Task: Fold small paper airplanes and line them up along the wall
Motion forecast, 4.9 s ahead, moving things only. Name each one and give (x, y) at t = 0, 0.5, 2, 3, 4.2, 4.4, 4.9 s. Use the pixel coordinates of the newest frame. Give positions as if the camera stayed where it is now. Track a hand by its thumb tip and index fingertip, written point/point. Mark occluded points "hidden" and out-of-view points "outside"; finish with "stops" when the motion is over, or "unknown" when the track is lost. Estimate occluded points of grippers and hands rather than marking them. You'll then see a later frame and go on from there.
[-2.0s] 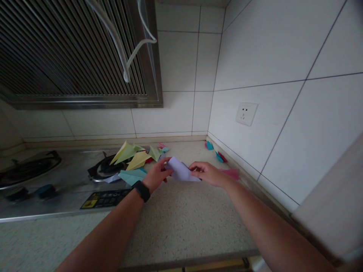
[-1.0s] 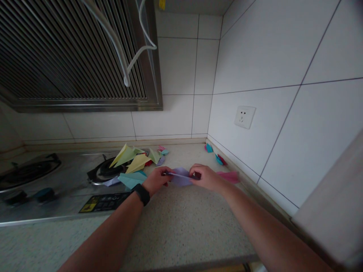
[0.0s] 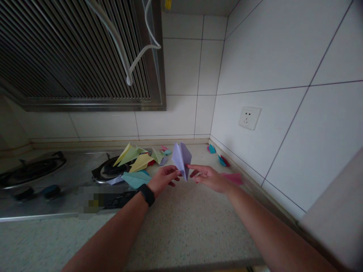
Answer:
large lavender paper airplane: (181, 159) (179, 160) (182, 180) (187, 163) stops
left hand: (181, 172)/(180, 172) (174, 168)/(173, 169) (176, 171)/(176, 172) (171, 169)/(172, 157) (173, 165)/(176, 175) stops
right hand: (193, 178)/(187, 166) (199, 168)/(194, 163) (202, 165)/(198, 156) (202, 164)/(197, 159) (202, 160)/(200, 170) (202, 160)/(200, 171) (206, 157)/(203, 164)

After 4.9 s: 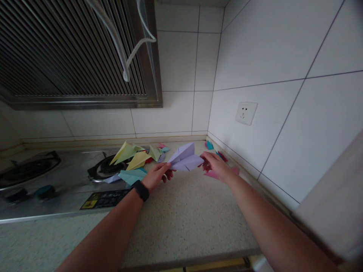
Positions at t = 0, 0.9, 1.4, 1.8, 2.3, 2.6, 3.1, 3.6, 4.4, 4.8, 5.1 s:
large lavender paper airplane: (185, 158) (190, 167) (201, 157) (211, 157) (214, 159) (214, 163) (201, 177) (215, 155) (213, 149) (229, 145) (217, 158)
left hand: (171, 163)/(175, 172) (174, 172)/(178, 170) (173, 176)/(174, 167) (173, 177)/(175, 169) (173, 177)/(176, 173) (172, 177)/(175, 177) (173, 177)/(175, 178) stops
right hand: (203, 153)/(200, 160) (198, 161)/(194, 161) (208, 152)/(207, 153) (213, 150)/(206, 152) (215, 150)/(213, 151) (215, 150)/(214, 151) (205, 159)/(204, 162) (225, 147)/(223, 148) (225, 145)/(223, 145) (232, 145)/(228, 146) (226, 148)/(224, 151)

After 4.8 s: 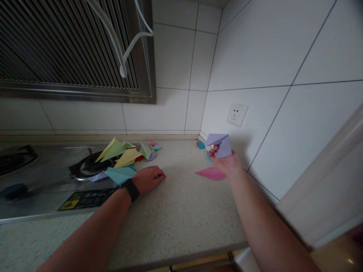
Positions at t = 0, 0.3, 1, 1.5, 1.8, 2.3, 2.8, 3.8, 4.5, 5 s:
large lavender paper airplane: (220, 144) (207, 157) (211, 168) (211, 166) (213, 164) (214, 164) (215, 172) (211, 174) (213, 176) (219, 174)
left hand: (164, 177)/(165, 178) (165, 177)/(165, 178) (165, 177)/(165, 178) (165, 177)/(165, 178) (165, 177)/(165, 178) (164, 177)/(165, 178) (164, 178)/(165, 178) (164, 178)/(165, 178) (165, 177)/(166, 177) (161, 166)/(161, 162)
right hand: (222, 145)/(219, 146) (217, 148)/(215, 150) (220, 158)/(220, 161) (220, 162)/(216, 163) (221, 158)/(219, 161) (223, 159)/(221, 161) (224, 166)/(222, 168) (218, 172)/(214, 171) (212, 173)/(210, 168) (179, 180)/(178, 182)

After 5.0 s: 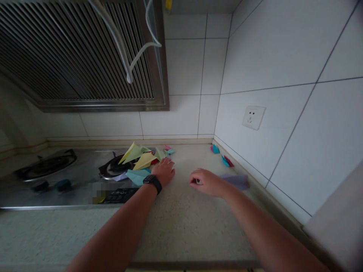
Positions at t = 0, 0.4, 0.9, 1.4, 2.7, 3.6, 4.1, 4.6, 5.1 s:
small lavender folded paper: (168, 159) (169, 158) (175, 162) (185, 178) (188, 172) (184, 170) (186, 172) stops
left hand: (174, 170)/(174, 166) (175, 169)/(173, 163) (177, 171)/(176, 166) (178, 178)/(184, 170) (179, 175)/(183, 173) (179, 174)/(184, 168) (177, 174)/(182, 173) (179, 176)/(182, 176) (179, 176)/(182, 177)
right hand: (191, 185)/(191, 186) (189, 190)/(189, 190) (192, 184)/(190, 185) (193, 175)/(190, 175) (190, 179)/(186, 173) (192, 172)/(188, 170) (191, 174)/(188, 172) stops

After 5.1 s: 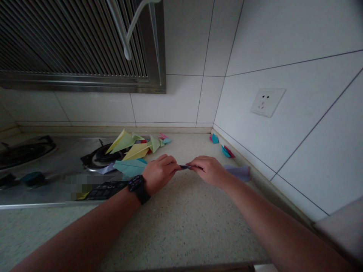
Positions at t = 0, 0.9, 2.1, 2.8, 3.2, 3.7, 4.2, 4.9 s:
left hand: (177, 169)/(181, 170) (175, 166)/(175, 165) (179, 170)/(181, 169) (179, 171)/(181, 172) (179, 167)/(180, 166) (175, 161)/(175, 162) (177, 163)/(172, 173) (175, 161)/(170, 171)
right hand: (191, 168)/(186, 167) (194, 163)/(194, 161) (191, 170)/(190, 171) (191, 172)/(190, 172) (192, 167)/(191, 168) (194, 160)/(196, 168) (193, 162)/(196, 170) (195, 166)/(195, 166)

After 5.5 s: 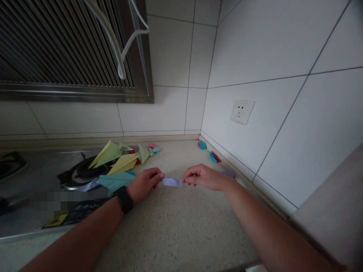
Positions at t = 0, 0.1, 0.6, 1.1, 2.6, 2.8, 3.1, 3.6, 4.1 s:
small lavender folded paper: (172, 181) (173, 176) (209, 153) (210, 158) (209, 159) (209, 159) (208, 159) stops
left hand: (164, 172)/(161, 181) (162, 169)/(162, 175) (164, 180)/(166, 176) (165, 183)/(167, 180) (167, 185)/(167, 189) stops
right hand: (186, 180)/(183, 183) (188, 175)/(183, 179) (216, 162)/(211, 157) (216, 165)/(217, 167) (211, 167)/(214, 169) unknown

